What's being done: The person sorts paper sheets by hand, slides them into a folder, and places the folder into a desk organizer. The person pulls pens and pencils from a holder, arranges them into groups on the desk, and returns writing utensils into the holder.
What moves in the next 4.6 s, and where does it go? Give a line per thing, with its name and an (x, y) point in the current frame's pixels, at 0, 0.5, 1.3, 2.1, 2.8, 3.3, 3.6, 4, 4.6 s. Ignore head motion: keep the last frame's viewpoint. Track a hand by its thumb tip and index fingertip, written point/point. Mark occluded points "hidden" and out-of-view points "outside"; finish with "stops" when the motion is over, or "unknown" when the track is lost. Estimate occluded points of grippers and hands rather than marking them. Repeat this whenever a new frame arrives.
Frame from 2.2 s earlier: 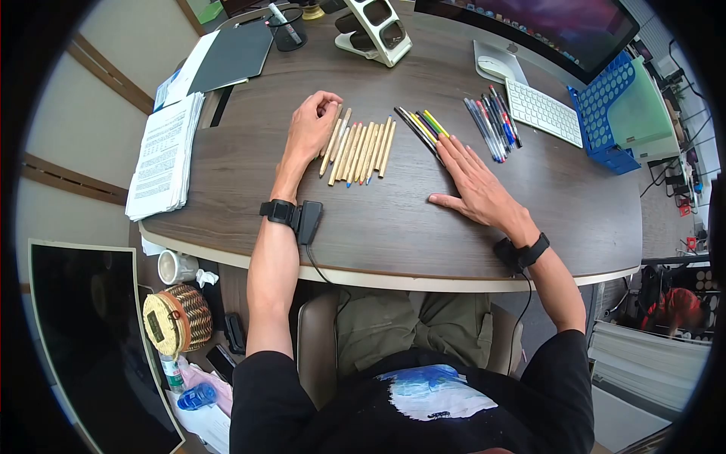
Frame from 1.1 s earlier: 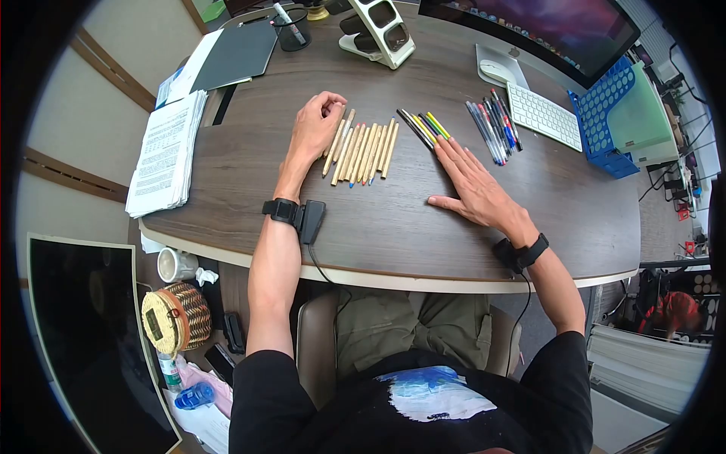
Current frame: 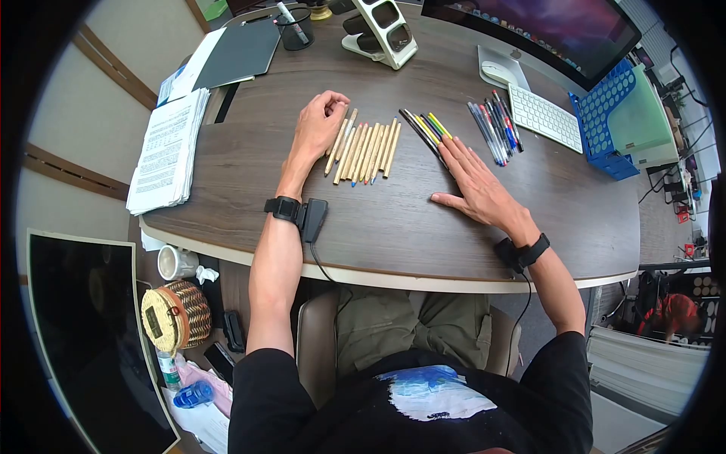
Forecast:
bunch of black, yellow and green pencils: (434, 136) (434, 136) (442, 141) (445, 140) (458, 118) (492, 106) (483, 109) (475, 113) (451, 58)

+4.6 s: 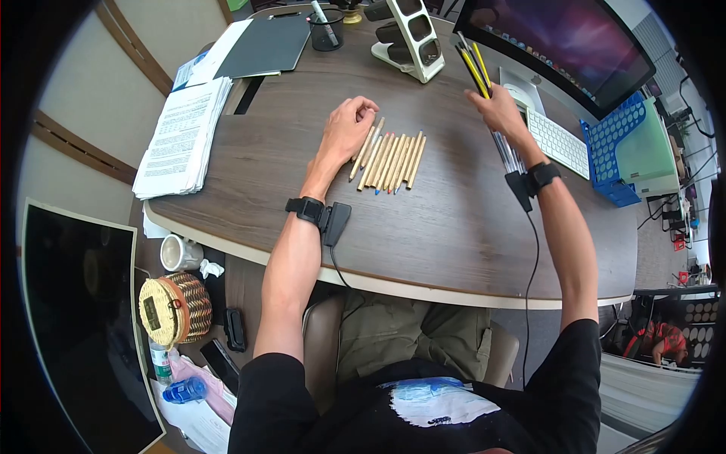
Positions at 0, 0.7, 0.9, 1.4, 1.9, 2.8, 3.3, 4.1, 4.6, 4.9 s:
bunch of black, yellow and green pencils: (481, 79) (439, 11) (423, 8) stops
bunch of blue, red and black pens: (507, 153) (507, 153) (507, 153) (507, 153) (507, 153) (510, 142) (508, 139) (540, 143) (536, 132) (500, 96)
right hand: (466, 92)/(478, 101) (449, 20)/(456, 17) (438, 8)/(440, 8) (426, 15)/outside (516, 99)/(537, 87) (506, 158)/(520, 137) (507, 154)/(517, 142) (525, 133)/(529, 137) (518, 130)/(524, 131) (495, 106)/(500, 94)

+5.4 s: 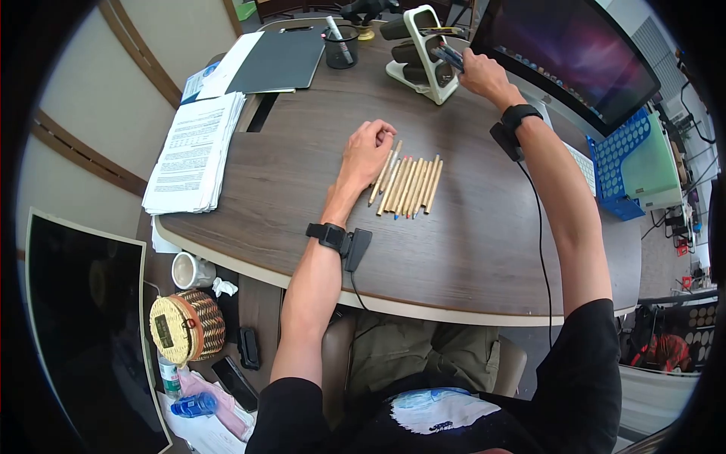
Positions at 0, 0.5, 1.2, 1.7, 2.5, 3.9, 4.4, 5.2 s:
bunch of blue, red and black pens: (455, 60) (438, 50) stops
left hand: (390, 135)/(390, 134) (389, 135)/(390, 134) (389, 134)/(389, 133) (388, 134)/(388, 134) (410, 146)/(382, 126) (422, 200)/(383, 156) (417, 199)/(374, 159) (412, 204)/(377, 168)
right hand: (465, 72)/(469, 62) (453, 63)/(452, 55) (475, 98)/(491, 73) (531, 171)/(525, 167) (534, 176)/(528, 174) stops

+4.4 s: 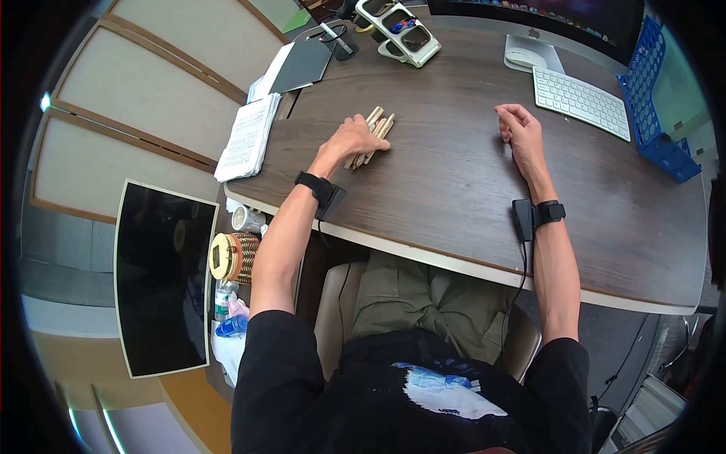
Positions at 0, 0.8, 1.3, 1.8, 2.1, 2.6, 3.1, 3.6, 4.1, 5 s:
bunch of natural wood colored pencils: (372, 135) (373, 135) (378, 135) (380, 137) (380, 124) (448, 87) (508, 113) (502, 105) (512, 105) (509, 105)
left hand: (386, 148)/(356, 123) (383, 153)/(357, 129) (381, 153)/(363, 134) (379, 155)/(367, 139) (384, 137)/(372, 133) (463, 80)/(463, 85) (528, 114)/(514, 101) (525, 103)/(509, 103) (532, 105)/(514, 100) (527, 104)/(516, 102)
right hand: (499, 109)/(496, 110) (500, 109)/(496, 111) (500, 109)/(496, 110) (498, 109)/(496, 110) (501, 108)/(495, 111) (506, 98)/(467, 110) (515, 105)/(484, 97) (508, 106)/(487, 99) (514, 109)/(496, 102) (522, 103)/(504, 98)

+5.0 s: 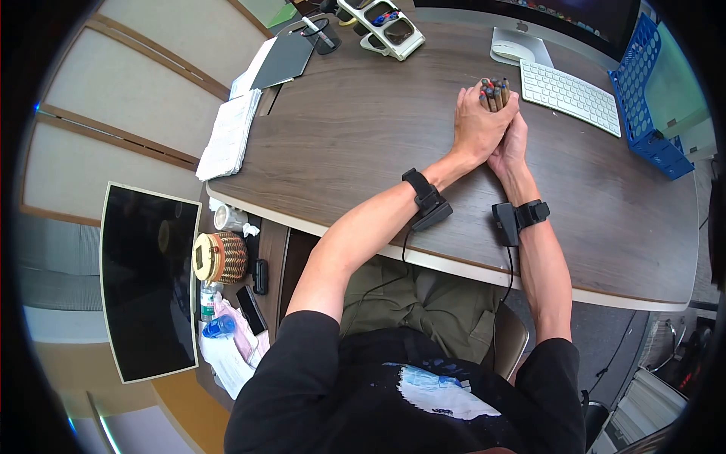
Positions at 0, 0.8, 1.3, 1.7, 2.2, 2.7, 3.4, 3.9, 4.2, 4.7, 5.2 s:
bunch of natural wood colored pencils: (495, 99) (507, 110) (507, 111) (508, 111) (506, 110) (440, 42) (423, 36) (402, 33) stops
left hand: (514, 98)/(502, 95) (450, 100)/(442, 91) (347, 72)/(350, 81) (354, 74)/(354, 80) (352, 73)/(352, 81) stops
right hand: (509, 97)/(490, 91) (512, 101)/(497, 109) (512, 100)/(496, 111) (512, 101)/(496, 111) (513, 98)/(494, 109) (455, 33)/(451, 46) (439, 28)/(438, 41) (408, 18)/(412, 34) (421, 23)/(427, 35) (411, 20)/(410, 30) (448, 56)/(445, 68)

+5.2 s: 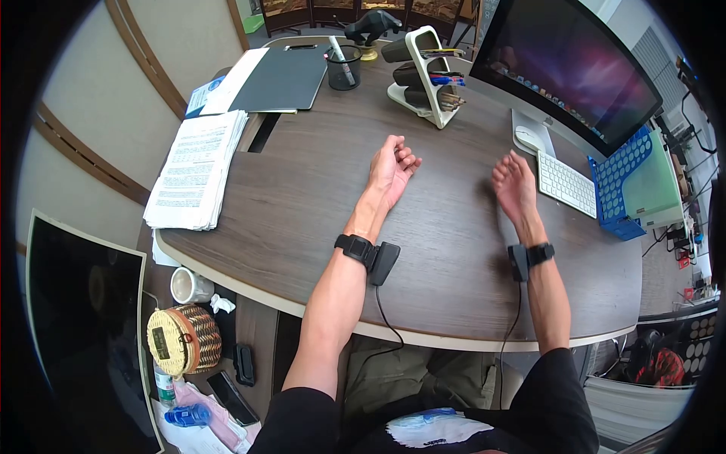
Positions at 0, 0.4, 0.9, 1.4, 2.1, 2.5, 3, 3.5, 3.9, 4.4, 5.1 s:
left hand: (402, 136)/(400, 145) (407, 138)/(404, 146) (414, 141)/(410, 149) (414, 143)/(411, 151) (416, 146)/(412, 156) stops
right hand: (513, 151)/(504, 161) (515, 182)/(520, 200) (510, 187)/(519, 207) (503, 189)/(516, 207) unknown

